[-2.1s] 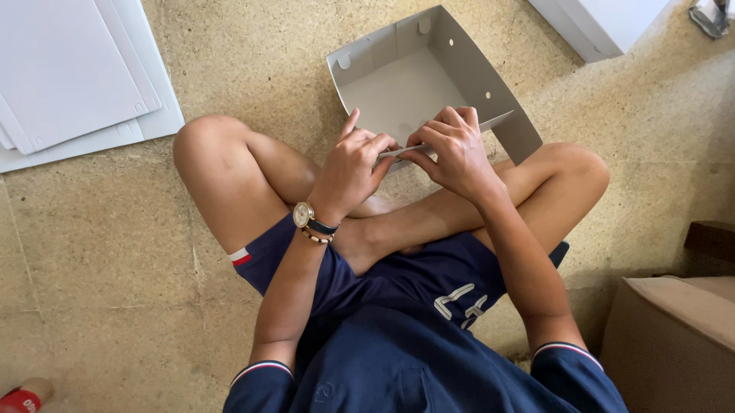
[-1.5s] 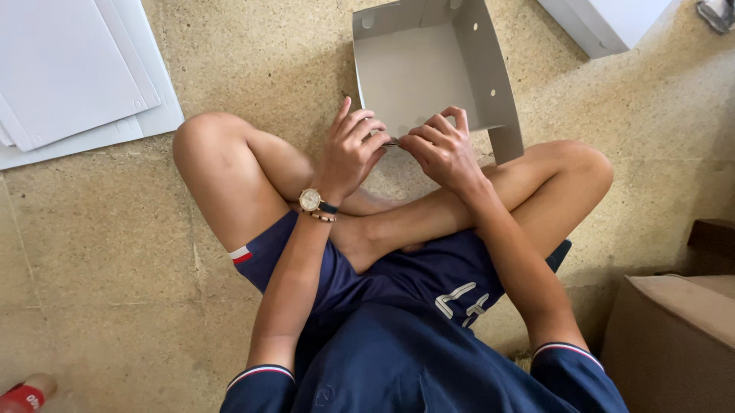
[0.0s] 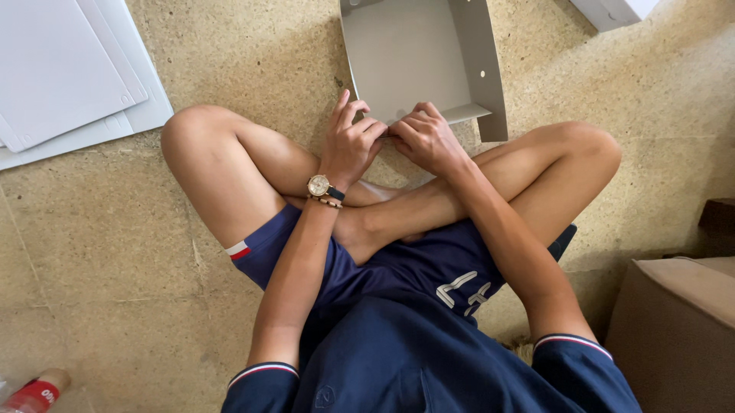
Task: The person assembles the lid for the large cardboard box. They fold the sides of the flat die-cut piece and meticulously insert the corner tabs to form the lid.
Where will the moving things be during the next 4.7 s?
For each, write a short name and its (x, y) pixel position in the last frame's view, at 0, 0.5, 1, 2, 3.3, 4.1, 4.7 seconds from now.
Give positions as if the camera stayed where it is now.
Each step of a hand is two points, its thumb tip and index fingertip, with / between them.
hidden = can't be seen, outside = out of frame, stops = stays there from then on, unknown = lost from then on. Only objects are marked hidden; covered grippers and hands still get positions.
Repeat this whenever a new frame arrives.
grey cardboard box lid: (419, 60) (412, 57) (408, 59) (385, 114) (412, 118) stops
left hand: (385, 131)/(381, 131) (388, 128)/(384, 133) (376, 120)/(378, 118) (339, 92)/(310, 71) (330, 93)/(320, 78) (320, 93)/(321, 84) (321, 98)/(320, 91)
right hand: (393, 135)/(396, 134) (393, 131)/(396, 132) (393, 129)/(394, 130) (350, 69)/(347, 67) (336, 99)/(337, 102) (332, 103)/(336, 108) (340, 118)/(334, 114)

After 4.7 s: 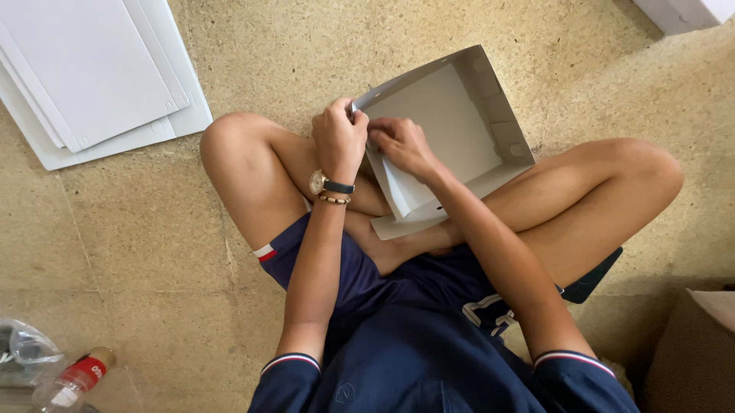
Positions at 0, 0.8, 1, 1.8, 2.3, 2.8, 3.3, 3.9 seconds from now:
grey cardboard box lid: (446, 132) (447, 128) (441, 126) (445, 101) (434, 111) (437, 114) (441, 111) (457, 130)
left hand: (354, 111)/(353, 102) (350, 100)/(351, 102) (358, 115)/(353, 83) (376, 121)/(358, 89) (374, 109)/(358, 92) (386, 111)/(369, 96) (382, 114)/(366, 98) (376, 118)/(364, 72)
right hand: (372, 131)/(366, 126) (374, 161)/(369, 114) (381, 140)/(363, 100) (374, 108)/(379, 112) (391, 100)/(402, 93) (404, 103)/(409, 99) (402, 101)/(407, 101) (371, 116)/(373, 103)

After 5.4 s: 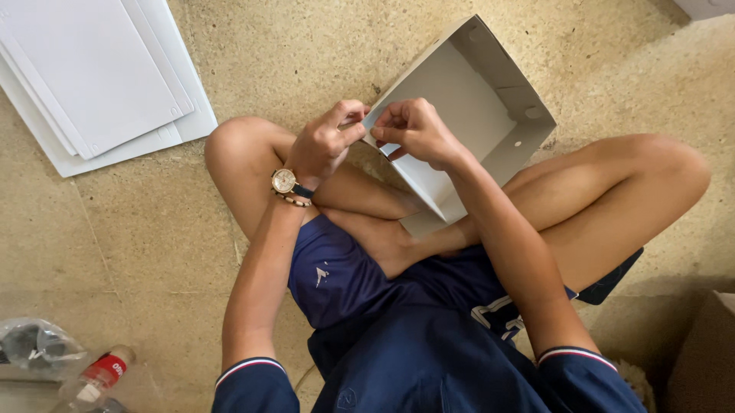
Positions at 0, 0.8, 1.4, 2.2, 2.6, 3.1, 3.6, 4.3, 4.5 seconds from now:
grey cardboard box lid: (462, 117) (460, 115) (460, 117) (443, 101) (447, 103) (414, 68) (399, 44) (409, 29) (407, 34)
left hand: (352, 124)/(364, 131) (366, 125)/(366, 134) (363, 123)/(364, 135) (355, 102)/(356, 102) (391, 160)/(397, 154) (399, 120)/(396, 109) (381, 118)/(377, 125) (391, 119)/(386, 124) (396, 122)/(400, 129)
right hand: (373, 135)/(375, 133) (372, 130)/(373, 131) (389, 131)/(386, 127) (401, 199)/(401, 146) (443, 202)/(447, 203) (460, 161)/(467, 147) (468, 134)/(474, 117) (499, 84)/(507, 95) (466, 107)/(484, 102)

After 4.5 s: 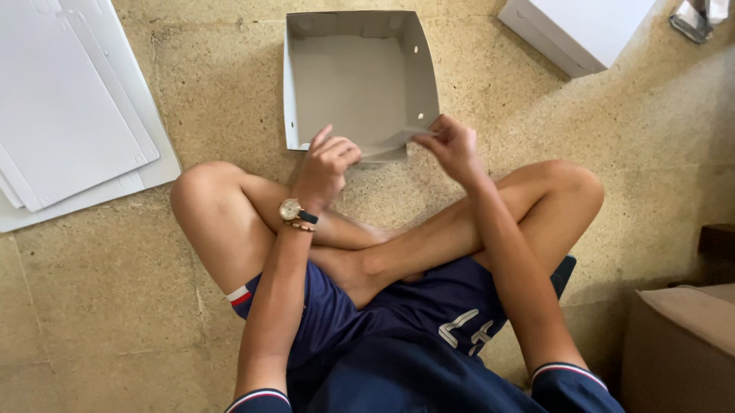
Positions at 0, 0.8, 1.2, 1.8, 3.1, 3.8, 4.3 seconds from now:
grey cardboard box lid: (359, 85) (358, 98) (360, 90) (358, 86) (365, 69) (362, 72) (356, 76)
left hand: (355, 156)/(359, 162) (371, 171)/(385, 168) (354, 149)/(366, 154) (347, 139)/(357, 134) (363, 138)/(348, 145) (363, 147)/(344, 139) (357, 142)/(340, 147)
right hand: (413, 141)/(427, 136) (419, 132)/(433, 107) (419, 124)/(431, 132) (437, 110)/(447, 133) (384, 138)/(389, 137) (369, 133)/(370, 136) (364, 134)/(362, 134)

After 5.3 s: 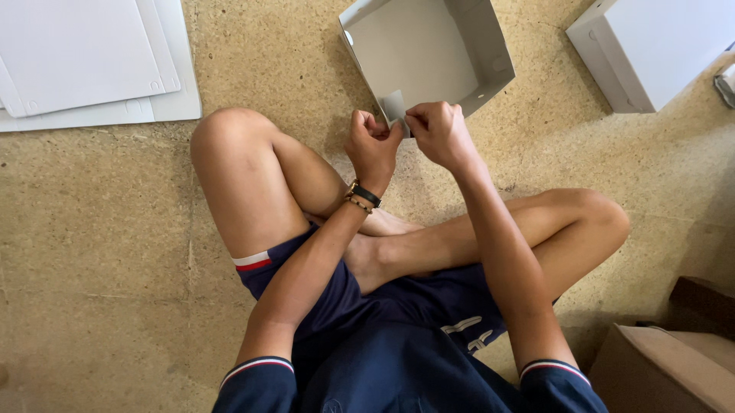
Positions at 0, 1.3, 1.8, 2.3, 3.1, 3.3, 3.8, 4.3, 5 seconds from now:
grey cardboard box lid: (425, 55) (435, 57) (448, 65) (455, 76) (462, 77) (461, 77) (457, 116) (441, 147) (443, 156)
left hand: (397, 126)/(374, 130) (406, 142)/(386, 119) (411, 148)/(391, 106) (412, 159)/(384, 112) (392, 133)/(392, 112) (395, 129)/(395, 113) (369, 113)/(390, 94) (365, 111)/(388, 93) (398, 110)/(410, 96)
right hand: (411, 121)/(407, 119) (393, 128)/(393, 127) (391, 120)/(394, 123) (388, 123)/(387, 125) (390, 124)/(392, 124) (390, 126)/(403, 118) (452, 61)/(461, 46) (464, 64)/(461, 76) (475, 75)/(478, 94)

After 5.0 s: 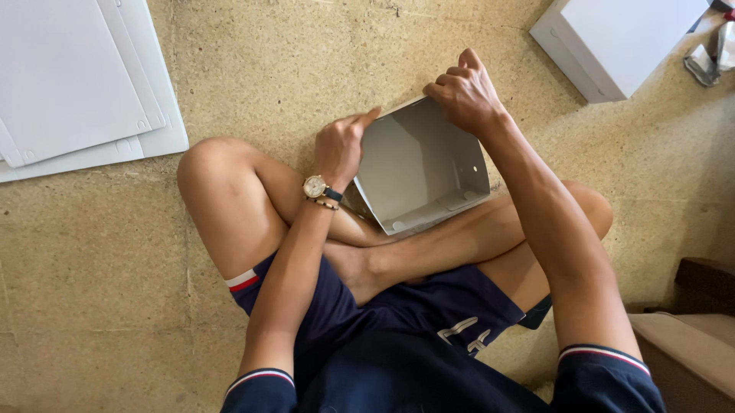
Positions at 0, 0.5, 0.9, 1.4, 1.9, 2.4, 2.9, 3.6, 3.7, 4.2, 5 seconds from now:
grey cardboard box lid: (419, 161) (420, 158) (403, 129) (403, 135) (408, 132) (395, 100) (408, 106) (416, 127) (414, 128) (414, 135) (410, 154)
left hand: (368, 122)/(377, 108) (375, 117)/(369, 90) (359, 112)/(340, 74) (368, 113)/(349, 82) (447, 236)/(435, 231) (392, 128)/(343, 131) (342, 73)/(342, 50) (335, 88)/(336, 71) (336, 68)/(325, 49) (353, 147)/(331, 135) (358, 122)/(354, 97)
right hand: (438, 81)/(443, 98) (432, 81)/(436, 91) (444, 83)/(483, 41) (456, 105)/(465, 87) (425, 47)/(422, 43) (442, 76)/(443, 94) (488, 97)/(483, 66) (504, 99)/(508, 72) (541, 117)/(547, 106) (482, 111)/(496, 100) (468, 120)/(477, 94)

